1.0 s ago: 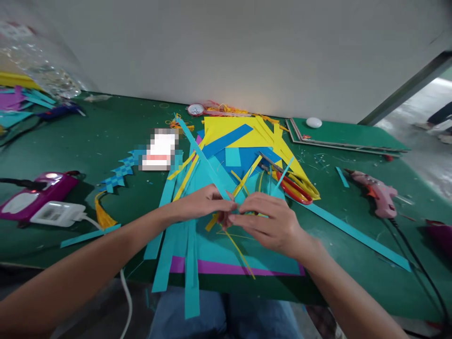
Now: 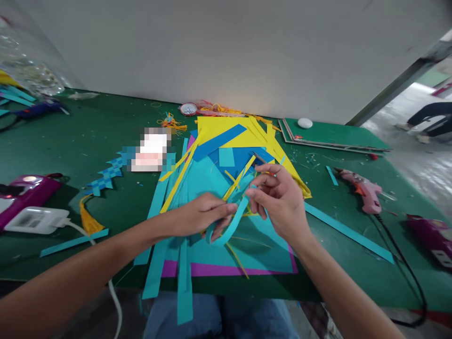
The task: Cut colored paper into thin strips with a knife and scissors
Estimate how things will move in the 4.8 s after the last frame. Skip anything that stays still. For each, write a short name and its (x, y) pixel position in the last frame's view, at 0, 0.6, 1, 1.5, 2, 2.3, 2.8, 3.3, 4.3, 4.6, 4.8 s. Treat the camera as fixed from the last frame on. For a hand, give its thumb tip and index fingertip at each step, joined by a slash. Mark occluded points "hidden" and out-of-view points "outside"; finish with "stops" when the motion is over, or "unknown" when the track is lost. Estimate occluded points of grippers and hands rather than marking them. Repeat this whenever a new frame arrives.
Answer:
teal paper strip: (232, 224) (228, 224) (216, 219) (221, 219) (224, 222) (224, 223) stops
left hand: (238, 206)/(216, 235) (235, 199)/(233, 232) (243, 206)/(237, 221) (243, 212)/(234, 225) (242, 212)/(236, 224) (244, 212)/(236, 227) (242, 211)/(236, 226) (242, 211)/(238, 226) (243, 212)/(242, 225) stops
right hand: (245, 191)/(258, 172) (240, 191)/(250, 204) (233, 199)/(244, 204) (238, 191)/(250, 211) (240, 192)/(250, 214) (240, 193)/(250, 216) (237, 195)/(243, 213) (235, 196)/(251, 216) (234, 195)/(244, 215) (235, 195)/(250, 216) (234, 196)/(250, 217)

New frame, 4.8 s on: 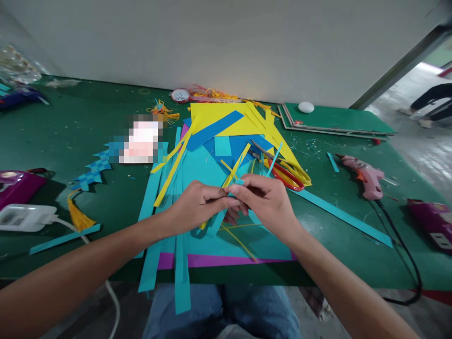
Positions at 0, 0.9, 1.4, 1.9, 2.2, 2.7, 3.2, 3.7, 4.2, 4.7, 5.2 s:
teal paper strip: (219, 218) (220, 218) (240, 193) (246, 190) (248, 188) (250, 186) (254, 176) (256, 174) (257, 170) (255, 173) (252, 164)
left hand: (240, 202)/(241, 214) (241, 203)/(239, 219) (244, 212)/(243, 222) (245, 215)/(241, 223) (244, 213)/(239, 224) (243, 211)/(240, 221) (235, 196)/(229, 213) (234, 195)/(233, 207) (231, 190)/(228, 206) (227, 195)/(215, 214) (213, 179)/(210, 197)
right hand: (228, 185)/(246, 207) (233, 183)/(244, 206) (252, 167)/(250, 180) (267, 157)/(263, 174) (271, 154)/(265, 163) (276, 152)/(271, 166) (285, 147)/(281, 166) (294, 144)/(287, 162) (296, 142)/(287, 158) (293, 142)/(285, 160) (290, 146)/(289, 169)

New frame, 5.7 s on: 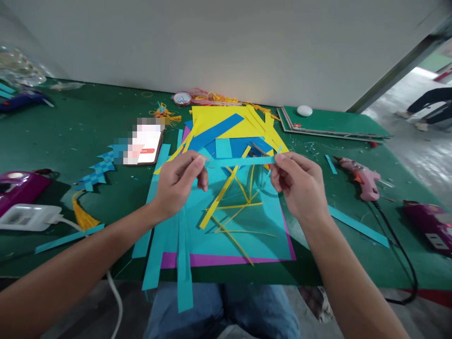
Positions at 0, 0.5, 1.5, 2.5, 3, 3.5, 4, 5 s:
teal paper strip: (239, 162) (257, 162) (231, 145) (227, 132) (242, 148) (244, 153) (260, 159) (251, 144)
folded yellow paper strip: (237, 232) (228, 200) (220, 216) (224, 184) (281, 158) (266, 160) (237, 185) (229, 175)
left hand: (203, 158)/(210, 173) (228, 197)/(226, 195) (212, 161)/(208, 157) (209, 154)/(212, 148) (217, 166)/(225, 160) (216, 168)/(227, 162) (221, 173)/(226, 152) (217, 167)/(219, 149)
right hand: (277, 154)/(278, 172) (288, 149)/(289, 162) (260, 160)/(262, 170) (231, 186)/(231, 191) (284, 151)/(284, 154) (274, 156)/(275, 159) (241, 182)/(242, 185) (230, 184)/(231, 183)

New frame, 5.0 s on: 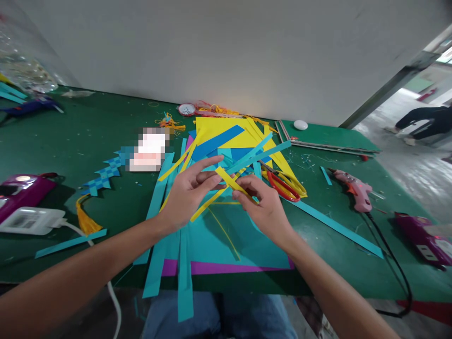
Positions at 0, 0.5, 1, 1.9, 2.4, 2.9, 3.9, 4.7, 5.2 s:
scissors with red and yellow handles: (280, 181) (280, 181) (280, 181) (280, 181) (280, 181) (281, 175) (302, 155) (266, 190) (287, 165)
teal paper strip: (254, 156) (252, 154) (255, 163) (233, 170) stops
folded yellow paper strip: (233, 184) (231, 189) (238, 185) (229, 194) (228, 200) (229, 200) (216, 192) (208, 191) (183, 146)
left hand: (222, 176)/(224, 159) (219, 173)/(222, 158) (221, 175)/(223, 164) (229, 192)/(234, 192) (228, 198)/(238, 202) (229, 202)/(234, 199) (222, 194)/(229, 191) (221, 190)/(227, 188) (182, 144)/(178, 135)
right hand: (233, 193)/(235, 191) (229, 197)/(229, 198) (250, 185)/(241, 188) (250, 196)/(243, 198) (242, 201)/(237, 206) (273, 174)/(269, 174) (280, 180)/(299, 157) (267, 196)/(272, 179) (271, 182)/(286, 164)

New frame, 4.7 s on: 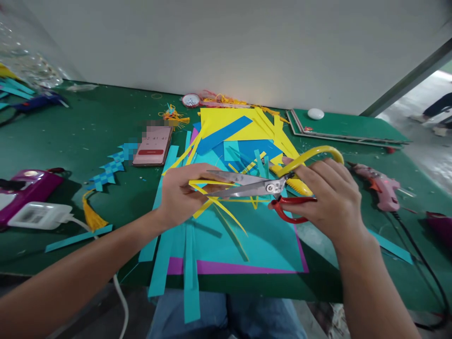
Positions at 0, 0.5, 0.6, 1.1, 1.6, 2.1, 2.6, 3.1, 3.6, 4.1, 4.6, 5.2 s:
scissors with red and yellow handles: (279, 186) (305, 158) (304, 157) (286, 170) (275, 185) (272, 186) (272, 185) (275, 184) stops
folded yellow paper strip: (214, 188) (186, 138) (175, 132) (199, 156) (207, 181) (206, 181) (206, 178) (206, 179) (211, 176) stops
left hand: (228, 186)/(235, 185) (186, 136)/(181, 127) (174, 129)/(166, 121) (207, 151)/(205, 151) (225, 187)/(227, 182) (222, 183)/(227, 178) (220, 185)/(222, 176) (220, 185)/(225, 178) (222, 184)/(224, 173) (220, 176)/(213, 174) (220, 176)/(216, 175) (220, 177)/(218, 175)
right hand: (279, 193)/(286, 174) (284, 177)/(302, 157) (284, 175)/(302, 158) (277, 184)/(289, 165) (274, 193)/(281, 174) (273, 193)/(279, 176) (272, 192)/(283, 178) (273, 190)/(287, 179) (277, 193)/(287, 177) (277, 189)/(287, 176) (277, 192)/(286, 179) (278, 192)/(287, 180)

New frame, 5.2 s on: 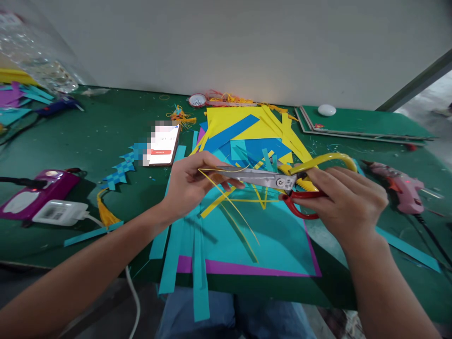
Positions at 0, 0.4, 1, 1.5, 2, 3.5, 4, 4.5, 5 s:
scissors with red and yellow handles: (287, 183) (287, 183) (314, 159) (314, 178) stops
teal paper strip: (245, 158) (245, 158) (245, 158) (245, 158) (245, 158) (258, 180) (274, 156) (281, 149) (278, 141)
folded yellow paper strip: (218, 173) (220, 175) (233, 190) (247, 208) (248, 202) (278, 178) (270, 185) (253, 180) (255, 191)
left hand: (229, 175)/(227, 174) (231, 176)/(227, 176) (233, 178)/(229, 174) (242, 192)/(236, 194) (241, 186)/(238, 192) (239, 182)/(236, 182) (236, 172)/(230, 169) (238, 174)/(232, 167) (238, 174)/(236, 167)
right hand: (289, 192)/(298, 179) (289, 194)/(297, 181) (302, 171)/(318, 163) (274, 191)/(274, 186) (247, 203)/(257, 212) (270, 185)/(285, 177) (263, 186)/(264, 183) (258, 188)/(270, 216) (251, 195)/(243, 209)

